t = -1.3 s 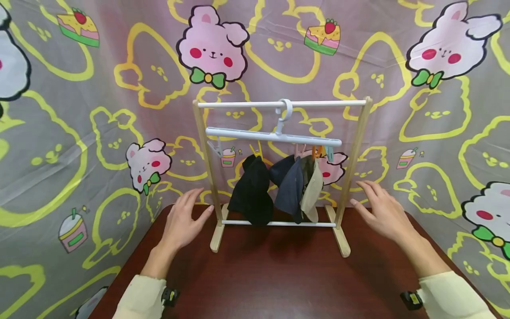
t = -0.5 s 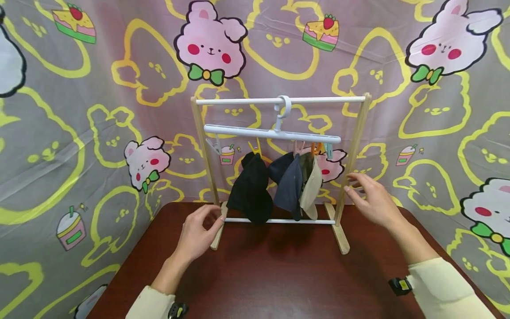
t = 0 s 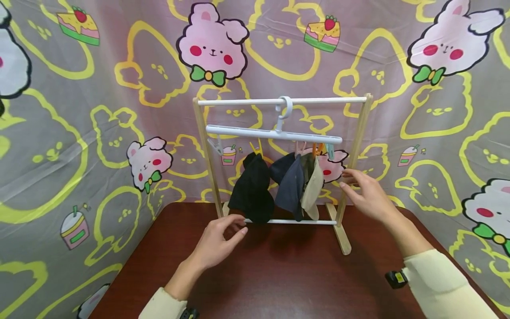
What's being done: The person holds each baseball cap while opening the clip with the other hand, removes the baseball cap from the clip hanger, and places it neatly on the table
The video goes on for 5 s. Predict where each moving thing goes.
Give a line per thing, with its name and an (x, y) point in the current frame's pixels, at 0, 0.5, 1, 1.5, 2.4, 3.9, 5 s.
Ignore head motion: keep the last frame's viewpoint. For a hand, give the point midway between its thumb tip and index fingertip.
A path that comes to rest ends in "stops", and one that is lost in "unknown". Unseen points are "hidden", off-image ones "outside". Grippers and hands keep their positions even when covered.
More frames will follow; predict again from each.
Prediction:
beige baseball cap: (312, 185) (312, 185) (312, 185) (312, 185) (304, 190) (300, 207) (292, 207)
left hand: (247, 228) (269, 228) (291, 222) (301, 218) (289, 208) (286, 207) (275, 201)
right hand: (341, 178) (332, 171) (325, 158) (324, 152) (321, 152) (313, 163) (316, 163)

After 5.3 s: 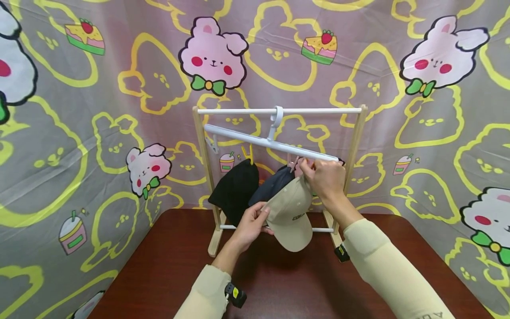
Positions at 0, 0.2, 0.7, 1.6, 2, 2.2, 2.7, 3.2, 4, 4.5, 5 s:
beige baseball cap: (289, 214) (289, 214) (286, 215) (284, 219) (285, 222) (283, 224) (282, 230) (294, 240) (306, 247) (311, 254) (311, 265)
left hand: (273, 208) (272, 209) (267, 210) (263, 214) (263, 217) (261, 219) (260, 224) (272, 233) (286, 243) (291, 254) (289, 274)
right hand: (312, 169) (311, 170) (309, 169) (314, 167) (316, 168) (318, 167) (317, 167) (316, 170) (312, 170) (307, 164) (302, 160)

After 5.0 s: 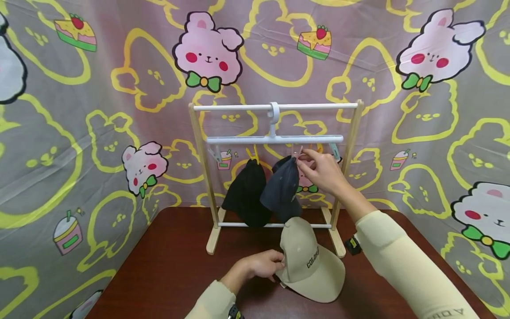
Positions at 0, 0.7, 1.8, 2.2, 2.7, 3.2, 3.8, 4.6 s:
navy baseball cap: (281, 189) (281, 189) (280, 190) (283, 189) (285, 189) (274, 191) (264, 192) (263, 198)
left hand: (287, 270) (267, 222) (259, 194) (264, 200) (266, 201) (254, 196) (241, 186) (238, 183)
right hand: (299, 157) (299, 152) (294, 154) (293, 155) (291, 153) (289, 155) stops

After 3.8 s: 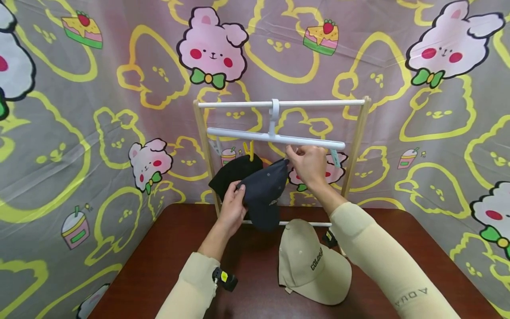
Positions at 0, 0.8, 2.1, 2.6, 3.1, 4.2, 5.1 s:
navy baseball cap: (264, 194) (263, 199) (260, 214) (253, 231) (245, 239) (221, 255) (218, 261)
left hand: (245, 184) (241, 181) (233, 191) (228, 204) (221, 213) (191, 237) (186, 246)
right hand: (291, 154) (290, 154) (289, 153) (293, 152) (299, 149) stops

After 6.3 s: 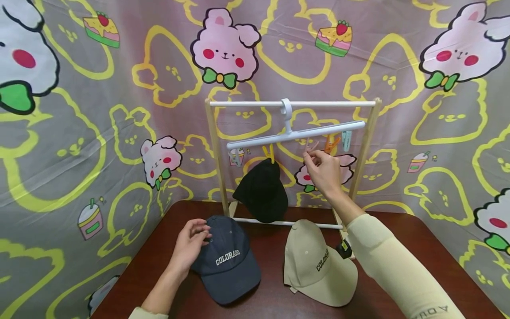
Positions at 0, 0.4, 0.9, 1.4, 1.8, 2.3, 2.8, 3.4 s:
black baseball cap: (262, 191) (262, 191) (258, 192) (259, 194) (258, 196) (253, 197) (248, 200) (249, 204)
left hand: (205, 227) (232, 215) (243, 201) (252, 203) (252, 205) (249, 205) (241, 202) (239, 208)
right hand: (305, 155) (299, 156) (291, 156) (278, 152) (269, 157) stops

